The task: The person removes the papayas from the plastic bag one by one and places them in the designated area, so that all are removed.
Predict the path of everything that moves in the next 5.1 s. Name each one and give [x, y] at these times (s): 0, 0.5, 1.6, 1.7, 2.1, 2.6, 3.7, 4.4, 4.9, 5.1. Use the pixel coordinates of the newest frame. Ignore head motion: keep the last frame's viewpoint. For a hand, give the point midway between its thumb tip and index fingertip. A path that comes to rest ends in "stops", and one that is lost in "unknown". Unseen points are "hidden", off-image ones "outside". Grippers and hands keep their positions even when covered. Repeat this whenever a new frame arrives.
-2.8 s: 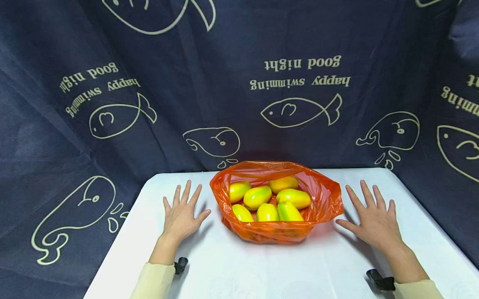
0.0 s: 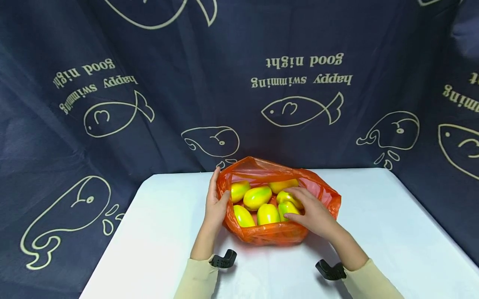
yellow-green papaya: [290, 213] [289, 213] [292, 203] [294, 201] [306, 188] [327, 180] [353, 187] [351, 198] stops
right hand: [285, 204] [283, 210] [288, 196] [291, 193] [306, 183] [327, 173] [357, 172] [354, 184] stops

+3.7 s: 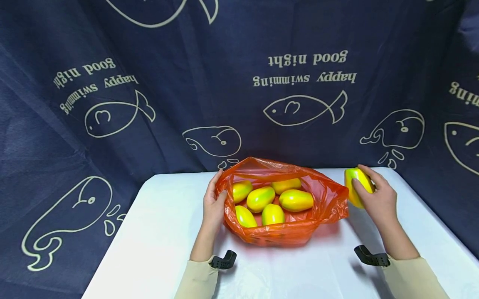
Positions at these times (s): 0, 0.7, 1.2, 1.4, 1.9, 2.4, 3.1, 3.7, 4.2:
yellow-green papaya: [359, 188] [357, 199] [357, 200] [357, 199] [354, 197] [382, 195] stops
right hand: [361, 172] [358, 183] [358, 183] [357, 184] [355, 185] [360, 178] [342, 166] [310, 182] [300, 191]

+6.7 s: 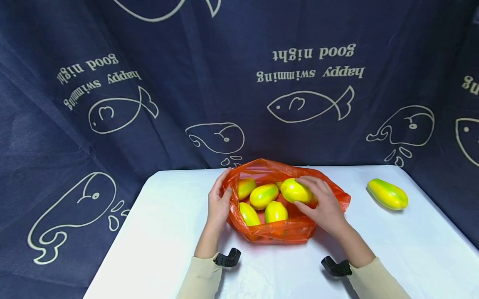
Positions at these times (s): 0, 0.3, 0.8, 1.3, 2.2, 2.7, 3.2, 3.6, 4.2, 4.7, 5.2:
yellow-green papaya: [297, 192] [303, 185] [324, 178] [353, 176] [360, 188] [357, 193] [355, 192] [356, 192] [360, 193] stops
right hand: [298, 193] [302, 187] [326, 176] [356, 170] [367, 181] [364, 185] [363, 188] [366, 189] [367, 178] [336, 178] [303, 190]

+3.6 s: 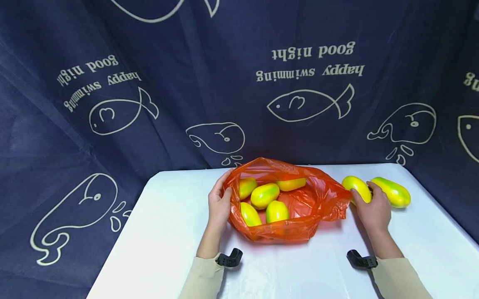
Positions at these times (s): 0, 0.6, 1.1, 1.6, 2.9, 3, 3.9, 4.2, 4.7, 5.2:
yellow-green papaya: [278, 213] [278, 213] [278, 213] [278, 213] [277, 213] [276, 213] [284, 206] [293, 198] [322, 183] [368, 175]
right hand: [367, 188] [368, 177] [336, 177] [303, 189] [276, 211] [276, 212] [286, 201] [297, 191] [327, 178] [375, 168]

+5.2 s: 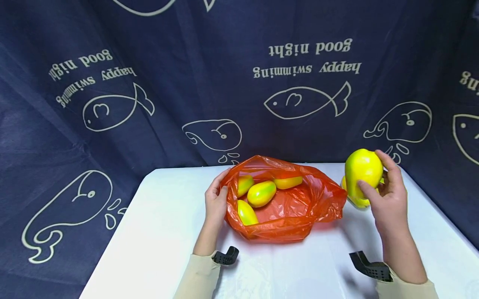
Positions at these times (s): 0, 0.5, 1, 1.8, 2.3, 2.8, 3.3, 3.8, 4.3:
yellow-green papaya: [364, 173] [407, 179] [423, 199] [416, 216] [416, 217] [421, 218] stops
right hand: [370, 167] [415, 173] [438, 193] [432, 210] [435, 211] [442, 208] [446, 183] [368, 165] [293, 183]

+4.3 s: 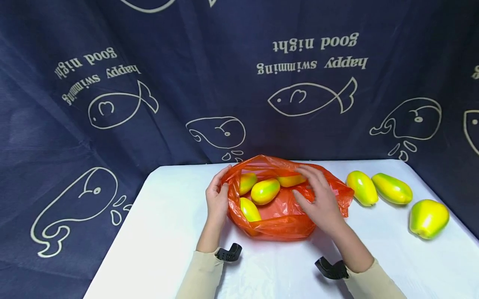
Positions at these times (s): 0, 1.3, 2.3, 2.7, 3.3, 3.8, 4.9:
yellow-green papaya: [250, 211] [250, 214] [252, 207] [261, 198] [287, 189] [315, 191] [375, 212]
right hand: [296, 181] [242, 211] [248, 204] [258, 196] [286, 185] [317, 185] [380, 204]

